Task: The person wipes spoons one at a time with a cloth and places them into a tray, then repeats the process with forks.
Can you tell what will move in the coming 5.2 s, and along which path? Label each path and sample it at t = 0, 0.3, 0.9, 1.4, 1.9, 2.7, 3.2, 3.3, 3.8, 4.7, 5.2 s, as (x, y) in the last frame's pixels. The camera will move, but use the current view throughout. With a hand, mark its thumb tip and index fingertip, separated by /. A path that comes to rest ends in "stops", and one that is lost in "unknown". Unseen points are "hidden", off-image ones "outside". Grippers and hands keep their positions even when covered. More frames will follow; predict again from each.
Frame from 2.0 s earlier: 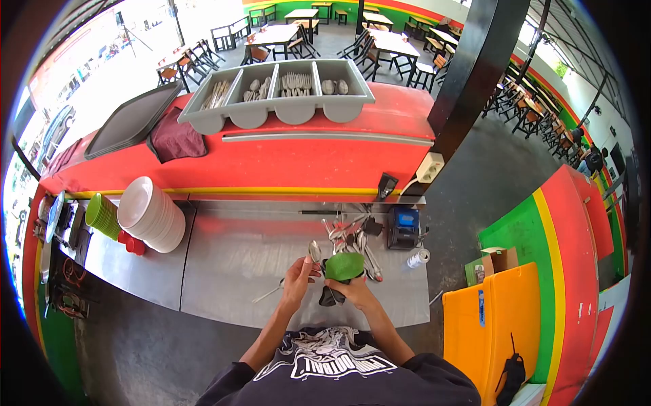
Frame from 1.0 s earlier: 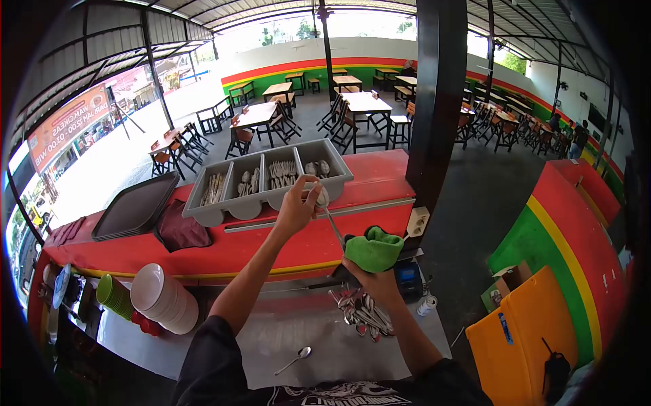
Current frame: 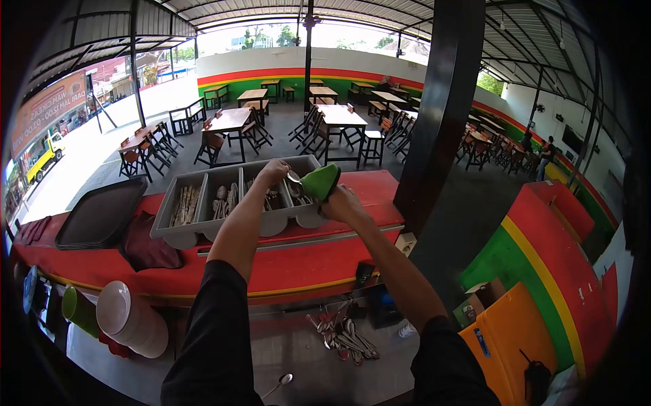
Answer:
green and grey cloth: (320, 184) (318, 183) (346, 386) (310, 383) (295, 387) (276, 378) (302, 364) (336, 357) (295, 384) (304, 386) (303, 386)
metal spoon: (278, 386) (278, 386) (278, 386) (279, 384) (276, 387) (267, 403) (279, 391) (276, 390) (278, 394) (290, 386) (285, 394)
left hand: (287, 168)/(290, 170) (292, 168)/(291, 171) (278, 401)/(276, 397) (273, 395)/(268, 391) (273, 397)/(270, 396) outside (275, 400)/(278, 405) (270, 400)/outside (275, 399)/(277, 404) (281, 393)/outside (280, 404)/outside
right hand: (324, 202)/(322, 192) (320, 203)/(323, 195) (338, 384)/(340, 376) (302, 386)/(303, 381) (285, 390)/(287, 384) (266, 377)/(278, 381) (293, 360)/(302, 363) (330, 350)/(338, 351) (287, 385)/(293, 379) (306, 375)/(299, 374) (294, 377)/(295, 380)

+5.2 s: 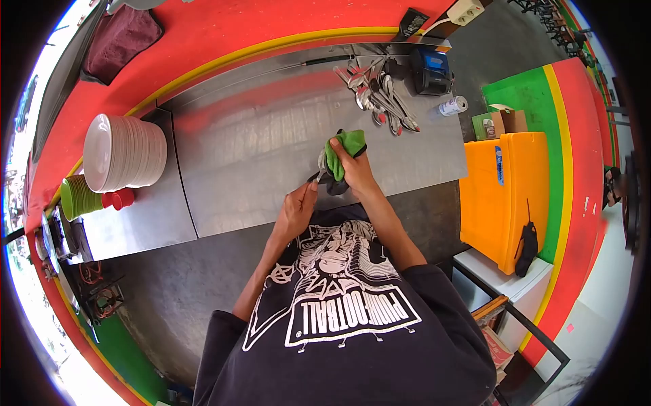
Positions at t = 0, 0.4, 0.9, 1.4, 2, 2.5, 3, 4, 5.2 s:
green and grey cloth: (344, 154) (370, 158) (327, 163) (366, 174) (332, 164) (338, 163) (345, 168) (296, 190) (345, 183)
metal spoon: (320, 170) (310, 176) (315, 196) (312, 190) (309, 186) (312, 188) (305, 180) (273, 200) (286, 159)
left hand: (313, 186)/(311, 201) (301, 193)/(298, 209) (306, 207)/(300, 221) (297, 206)/(294, 225) (304, 203)/(307, 221) (307, 203)/(307, 216) (299, 202)/(305, 223) (260, 185)/(272, 188) (253, 117)/(264, 120)
right hand: (332, 141)/(332, 147) (373, 141)/(368, 142) (314, 158)/(317, 164) (374, 155)/(363, 159) (316, 162)/(320, 156) (320, 159)/(324, 157) (340, 159)/(335, 159) (277, 206)/(274, 194) (322, 198)/(321, 191)

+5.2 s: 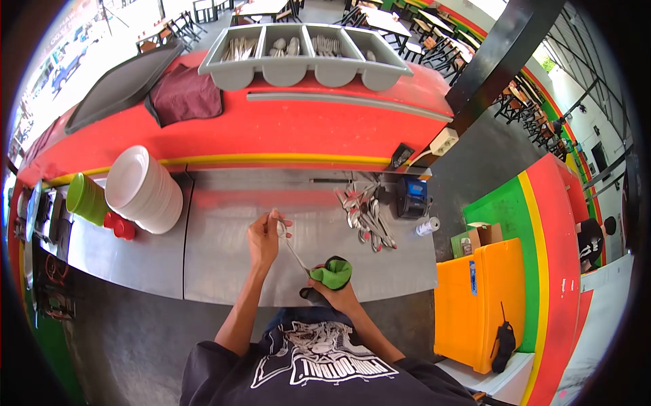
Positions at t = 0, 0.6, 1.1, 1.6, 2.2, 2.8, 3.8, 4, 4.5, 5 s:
green and grey cloth: (332, 275) (412, 192) (425, 75) (395, 51) (391, 48) (430, 132) (406, 245) (407, 245) (408, 246) (396, 256)
metal spoon: (292, 249) (380, 137) (390, 40) (370, 30) hidden hidden hidden hidden hidden hidden
left hand: (277, 211)/(282, 216) (371, 96)/(370, 91) (378, 21)/(376, 20) (359, 23)/(358, 19) (368, 38)/(364, 37) (391, 93)/(388, 93) (382, 235)/(384, 231) (383, 236)/(383, 232) (371, 237)/(367, 234) (346, 261)/(343, 264)
right hand: (312, 283)/(313, 279) (390, 191)/(391, 184) (410, 77)/(412, 70) (393, 65)/(397, 61) (388, 65)/(394, 61) (416, 130)/(414, 124) (402, 245)/(401, 244) (404, 243)/(403, 242) (402, 245)/(403, 245) (401, 252)/(397, 250)

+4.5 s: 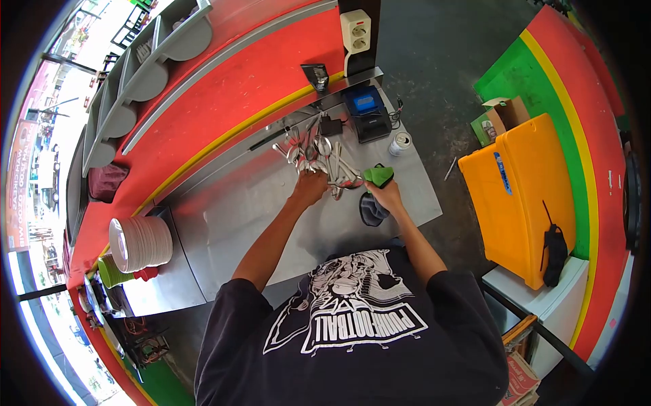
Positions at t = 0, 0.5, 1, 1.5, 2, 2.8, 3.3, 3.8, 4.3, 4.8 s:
green and grey cloth: (377, 180) (361, 201) (270, 278) (266, 271) (274, 293) (274, 301) (276, 287) (281, 301) (274, 289) (272, 296)
metal spoon: hidden (289, 223) (269, 284) (266, 289) (267, 305) (274, 310) (271, 305) (276, 308) (269, 304) (264, 307)
left hand: (327, 186)/(322, 183) (289, 236)/(290, 239) (272, 288)/(271, 291) (266, 298)/(269, 304) (268, 308)/(268, 310) (273, 311)/(273, 314) (271, 310)/(272, 313) (278, 312)/(279, 314) (269, 310)/(269, 312) (272, 317)/(273, 318)
right hand: (367, 183)/(372, 179) (363, 196)/(363, 191) (276, 283)/(271, 270) (266, 276)/(268, 265) (277, 294)/(269, 286) (272, 304)/(267, 289) (273, 287)/(276, 279) (277, 306)/(274, 291) (268, 287)/(272, 280) (263, 294)/(267, 282)

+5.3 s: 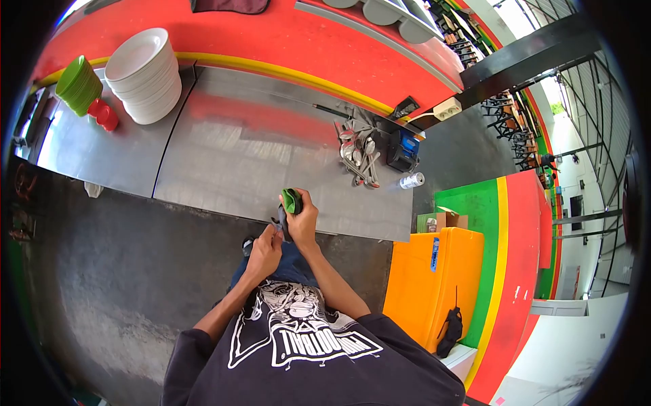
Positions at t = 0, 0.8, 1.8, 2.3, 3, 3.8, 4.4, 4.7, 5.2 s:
green and grey cloth: (291, 203) (282, 203) (276, 207) (272, 207) (302, 192) (408, 145) (458, 43) (441, 20) (423, 11)
metal spoon: (278, 223) hidden (269, 244) (258, 208) (287, 189) (388, 111) (447, 13) (431, 0) (415, 2)
left hand: (279, 234)/(275, 239) (271, 236)/(272, 254) (266, 253)/(269, 257) (258, 225)/(269, 236) (282, 177)/(286, 185) (387, 75)/(386, 79) outside outside outside
right hand: (282, 198)/(293, 191) (286, 182)/(277, 197) (271, 188)/(279, 199) (260, 211)/(257, 215) (288, 196)/(287, 205) (398, 141)/(395, 143) (454, 43)/(454, 40) (441, 26)/(439, 22) (424, 23)/(423, 17)

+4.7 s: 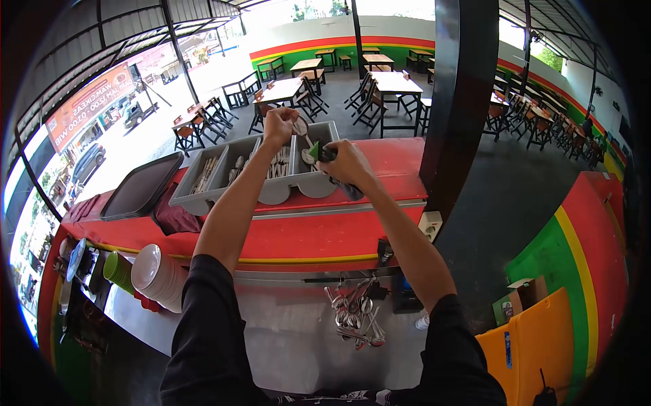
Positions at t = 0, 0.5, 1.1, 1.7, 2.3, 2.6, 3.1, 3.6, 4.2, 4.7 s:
green and grey cloth: (321, 153) (308, 153) (309, 149) (365, 358) (371, 347) (371, 351) (373, 354) (372, 354) (373, 353) (321, 360)
metal spoon: hidden hidden hidden (357, 335) (356, 337) (356, 336) (361, 340) (354, 341) (350, 342) (308, 373)
left hand: (300, 112)/(298, 114) (303, 127)/(303, 128) (304, 139)/(305, 139) (344, 338)/(339, 334) (341, 328)/(338, 328) (338, 329)/(336, 325) (351, 341)/(351, 339) (338, 341)/(337, 339) (332, 348)/(329, 345) (299, 380)/(300, 382)
right hand: (321, 164)/(324, 155) (314, 168)/(318, 155) (314, 160)/(318, 146) (354, 357)/(357, 357) (362, 349)/(364, 349) (362, 353)/(364, 355) (363, 354)/(365, 356) (362, 354)/(364, 356) (363, 353)/(365, 353) (317, 360)/(320, 357)

